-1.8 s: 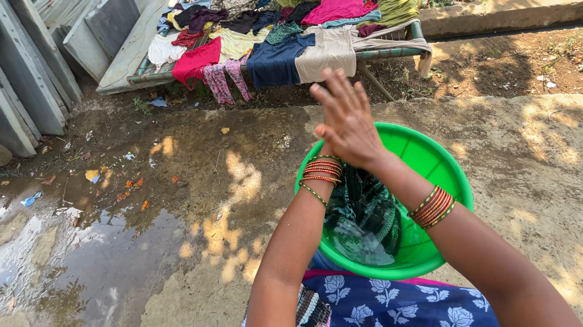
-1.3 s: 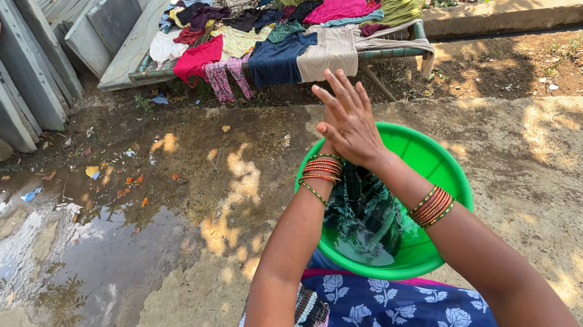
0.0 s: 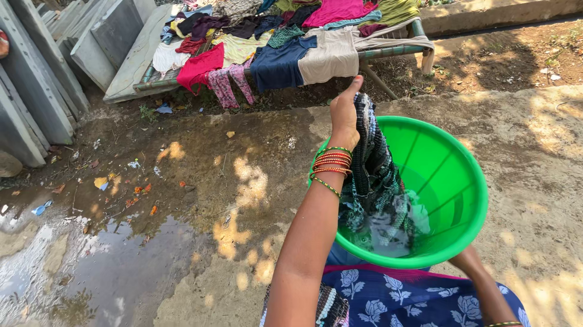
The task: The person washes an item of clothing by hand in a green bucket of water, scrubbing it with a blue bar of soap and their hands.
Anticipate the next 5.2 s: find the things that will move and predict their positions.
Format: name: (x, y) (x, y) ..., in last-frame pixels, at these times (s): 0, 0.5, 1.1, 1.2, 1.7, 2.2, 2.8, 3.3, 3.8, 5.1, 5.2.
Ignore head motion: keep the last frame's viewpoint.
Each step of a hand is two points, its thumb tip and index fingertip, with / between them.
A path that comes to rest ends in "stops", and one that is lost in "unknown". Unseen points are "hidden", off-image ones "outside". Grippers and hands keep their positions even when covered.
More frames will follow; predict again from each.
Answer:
dark striped woven cloth: (372, 177) (373, 179) (375, 160) (375, 141) (363, 150) (362, 172) (358, 165) (362, 165) (362, 166) (361, 152) (359, 153)
blue bar of soap: hidden hidden (525, 204) (570, 188) (381, 27) (341, 91) (346, 87) (354, 87) (356, 89) (369, 72) (365, 70)
left hand: (358, 79)/(364, 87) (380, 109)/(372, 106) (359, 73)/(353, 80) (352, 63)/(347, 63) (323, 61)/(321, 64) (318, 65)/(329, 74) (319, 63)/(330, 74) (321, 66)/(331, 76) (323, 66)/(332, 75) (331, 70)/(337, 80) (332, 72)/(337, 81)
right hand: (432, 243)/(434, 233) (418, 230)/(423, 213) (506, 210)/(510, 199) (552, 188)/(554, 181) (370, 22)/(373, 8) (333, 101)/(338, 72) (337, 97)/(344, 64) (343, 102)/(344, 71) (346, 108)/(344, 75) (357, 79)/(365, 54) (357, 76)/(365, 50)

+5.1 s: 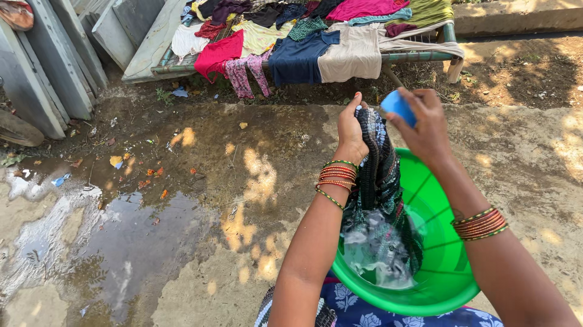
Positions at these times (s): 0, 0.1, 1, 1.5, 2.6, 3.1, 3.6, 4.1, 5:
dark striped woven cloth: (380, 186) (377, 187) (379, 201) (380, 197) (386, 192) (386, 188) (385, 191) (381, 186) (387, 208)
blue bar of soap: (399, 108) (395, 107) (365, 113) (383, 112) (574, 187) hidden hidden hidden hidden
left hand: (358, 95)/(362, 107) (358, 97)/(362, 108) (353, 95)/(357, 107) (357, 96)/(360, 108) (353, 92)/(355, 104) (359, 95)/(361, 107) (365, 96)/(366, 110) (367, 98)/(368, 110) (374, 108)/(388, 108)
right hand: (385, 114)/(398, 87) (386, 113)/(398, 84) (366, 125)/(368, 105) (379, 119)/(384, 99) outside/(577, 169) (433, 256)/(427, 256) (543, 171)/(557, 166) (359, 272)/(366, 265) (385, 114)/(382, 97)

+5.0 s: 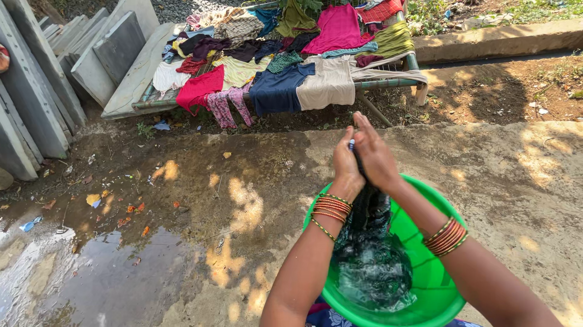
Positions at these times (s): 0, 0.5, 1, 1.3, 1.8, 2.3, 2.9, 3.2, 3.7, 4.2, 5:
dark striped woven cloth: (370, 223) (379, 224) (374, 218) (376, 228) (379, 230) (379, 234) (383, 233) (378, 207) (382, 198) (386, 199) (389, 199)
left hand: (349, 128)/(363, 127) (367, 133)/(381, 132) (367, 130)/(372, 129) (336, 130)/(358, 119) (358, 134)/(372, 128) (347, 139)/(366, 128) (358, 137)/(371, 126) (339, 114)/(343, 127) (354, 112)/(355, 112) (374, 118)/(384, 126) (401, 185)/(390, 175)
right hand: (359, 133)/(355, 118) (367, 127)/(361, 106) (378, 118)/(373, 96) (319, 199)/(306, 163) (321, 197)/(310, 160) (319, 201)/(309, 163) (334, 180)/(327, 147) (378, 126)/(371, 136) (390, 119)/(379, 125) (402, 110)/(397, 135) (436, 95)/(426, 118)

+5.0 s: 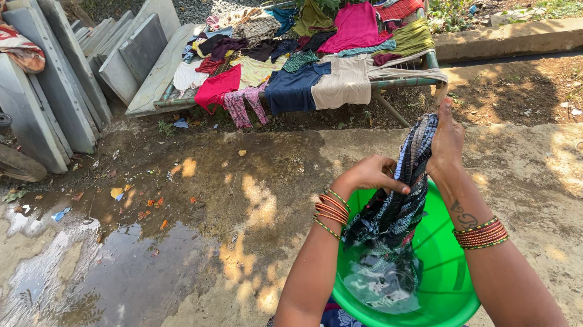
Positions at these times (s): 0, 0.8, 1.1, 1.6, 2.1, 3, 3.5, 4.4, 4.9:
dark striped woven cloth: (394, 207) (380, 201) (383, 196) (400, 183) (389, 176) (371, 223) (378, 213) (380, 210) (382, 205)
left hand: (407, 192)/(396, 182) (382, 131)/(385, 133) (381, 139)/(373, 122) (385, 178)/(385, 161) (340, 122)/(330, 122) (341, 137)/(336, 137) (369, 157)/(362, 159) (375, 157)/(370, 158) (375, 156)/(367, 157)
right hand: (447, 100)/(436, 124) (380, 152)/(386, 120) (389, 134)/(395, 128) (439, 105)/(449, 108) (436, 107)/(449, 112) (330, 185)/(336, 177) (391, 160)/(402, 172) (390, 175)/(396, 149) (428, 187)/(427, 171)

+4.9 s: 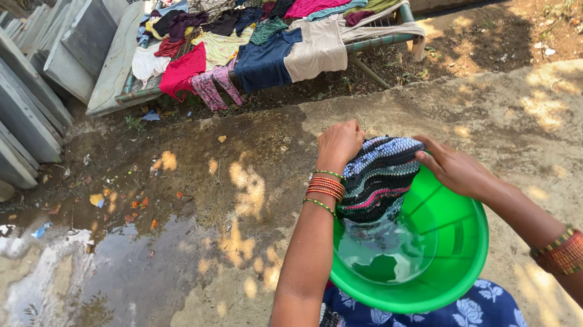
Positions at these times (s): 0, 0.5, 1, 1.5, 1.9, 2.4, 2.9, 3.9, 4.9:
dark striped woven cloth: (375, 180) (380, 173) (375, 176) (392, 195) (367, 160) (367, 158) (366, 159) (361, 169) (360, 164)
blue bar of soap: hidden hidden hidden hidden hidden hidden hidden (346, 154) (371, 147)
left hand: (363, 132)/(355, 133) (429, 198)/(421, 194) (408, 227)/(409, 215) (402, 207)/(402, 194) (325, 132)/(328, 123) (324, 134)/(326, 139) (326, 131)/(322, 142) (326, 132)/(330, 136) (324, 132)/(327, 134)
right hand: (420, 157)/(417, 140) (451, 183)/(453, 158) (449, 182)/(452, 158) (445, 184)/(448, 161) (445, 181)/(452, 165) (459, 209)/(458, 200) (421, 253)/(427, 242) (352, 166)/(351, 144) (365, 165)/(372, 136)

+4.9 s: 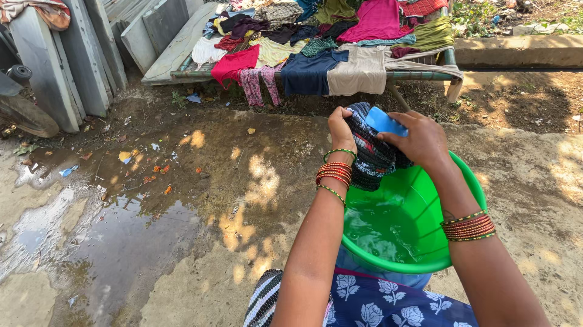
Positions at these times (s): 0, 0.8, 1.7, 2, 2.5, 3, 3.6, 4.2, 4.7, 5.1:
blue bar of soap: (386, 124) (386, 115) (394, 115) (391, 116) (390, 109) (381, 114) (375, 137) (372, 122) (371, 119) (364, 131)
left hand: (346, 112)/(348, 115) (350, 112)/(354, 115) (352, 111)/(353, 117) (352, 112)/(355, 115) (353, 113)/(354, 118) (354, 113)/(354, 119) (346, 110)/(344, 116) (348, 109)/(354, 112) (353, 97)/(361, 99) (346, 97)/(354, 102)
right hand: (377, 138)/(389, 115) (378, 129)/(392, 107) (389, 128)/(405, 105) (387, 129)/(402, 106) (382, 121)/(401, 100) (375, 127)/(390, 109) (373, 155)/(376, 127) (366, 138)/(377, 113) (367, 132)/(378, 114) (360, 147)/(364, 121)

